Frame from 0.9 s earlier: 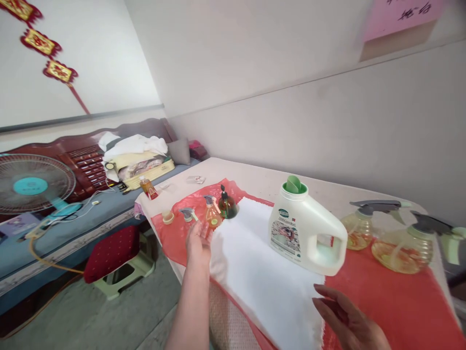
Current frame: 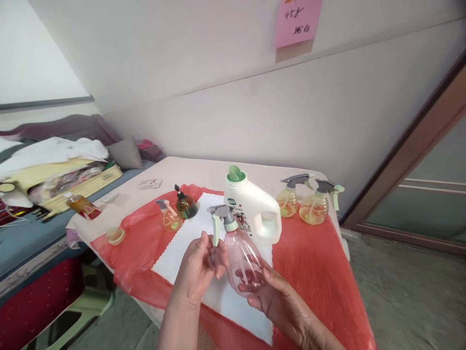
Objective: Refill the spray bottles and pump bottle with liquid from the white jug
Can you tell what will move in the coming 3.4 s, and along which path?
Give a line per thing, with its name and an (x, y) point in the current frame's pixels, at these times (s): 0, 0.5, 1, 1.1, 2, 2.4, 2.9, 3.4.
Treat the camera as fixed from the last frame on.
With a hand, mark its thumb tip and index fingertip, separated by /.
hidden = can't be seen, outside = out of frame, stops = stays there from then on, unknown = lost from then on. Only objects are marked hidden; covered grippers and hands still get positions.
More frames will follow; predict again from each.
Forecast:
pink transparent spray bottle body: (243, 262) (237, 269) (242, 286) (238, 278) (243, 283) (242, 270) (240, 262) (236, 266)
grey and green spray head with dip tube: (222, 216) (212, 223) (198, 230) (197, 230) (200, 233) (147, 248) (157, 243) (170, 237)
left hand: (206, 231)/(219, 244) (230, 235)/(229, 229) (217, 231)/(223, 239) (217, 230)/(222, 237) (221, 232)/(226, 239) (164, 229)/(173, 235) (173, 226)/(181, 235) (187, 224)/(191, 234)
right hand: (261, 268)/(247, 258) (254, 281)/(247, 258) (264, 275)/(240, 271) (253, 291)/(245, 261) (263, 262)/(244, 265) (253, 293)/(255, 252) (241, 281)/(247, 257) (239, 288)/(244, 254)

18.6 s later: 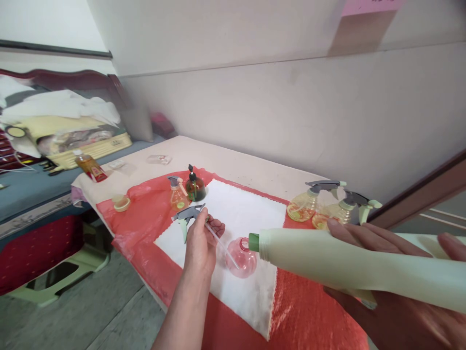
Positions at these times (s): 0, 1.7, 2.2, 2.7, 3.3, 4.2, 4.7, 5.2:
pink transparent spray bottle body: (242, 258) (242, 258) (242, 258) (242, 258) (241, 260) (260, 259) (264, 267) (249, 251)
grey and green spray head with dip tube: (189, 215) (187, 215) (183, 214) (182, 215) (178, 224) (221, 212) (225, 214) (201, 215)
white jug with green spout: hidden hidden (321, 205) (273, 202) stops
left hand: (207, 207)/(208, 216) (204, 207)/(205, 216) (199, 204)/(202, 216) (197, 203)/(204, 214) (194, 212)/(205, 212) (238, 216)/(244, 221) (244, 218)/(247, 224) (223, 209)/(227, 219)

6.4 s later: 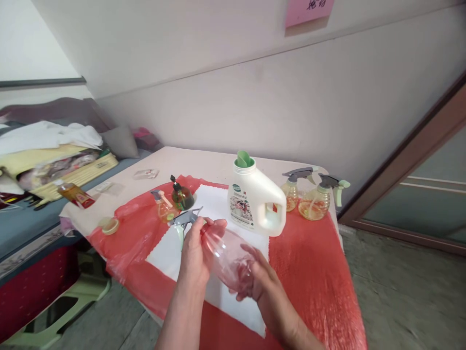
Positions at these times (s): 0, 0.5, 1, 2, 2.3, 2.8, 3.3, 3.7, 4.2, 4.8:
pink transparent spray bottle body: (230, 259) (233, 257) (233, 257) (246, 265) (260, 262) (285, 238) (302, 222) stops
grey and green spray head with dip tube: (186, 220) (186, 221) (186, 222) (230, 236) (255, 242) (287, 216) (308, 200) stops
left hand: (204, 216)/(210, 224) (204, 216)/(210, 224) (205, 217)/(210, 225) (242, 235)/(241, 230) (262, 254)/(252, 225) (252, 240)/(251, 234) (248, 237)/(249, 234) (234, 230)/(236, 231) (181, 214)/(179, 217) (162, 195)/(163, 195)
right hand: (251, 261)/(240, 248) (258, 248)/(236, 250) (259, 245)/(235, 251) (234, 288)/(245, 237) (259, 277)/(266, 240) unknown

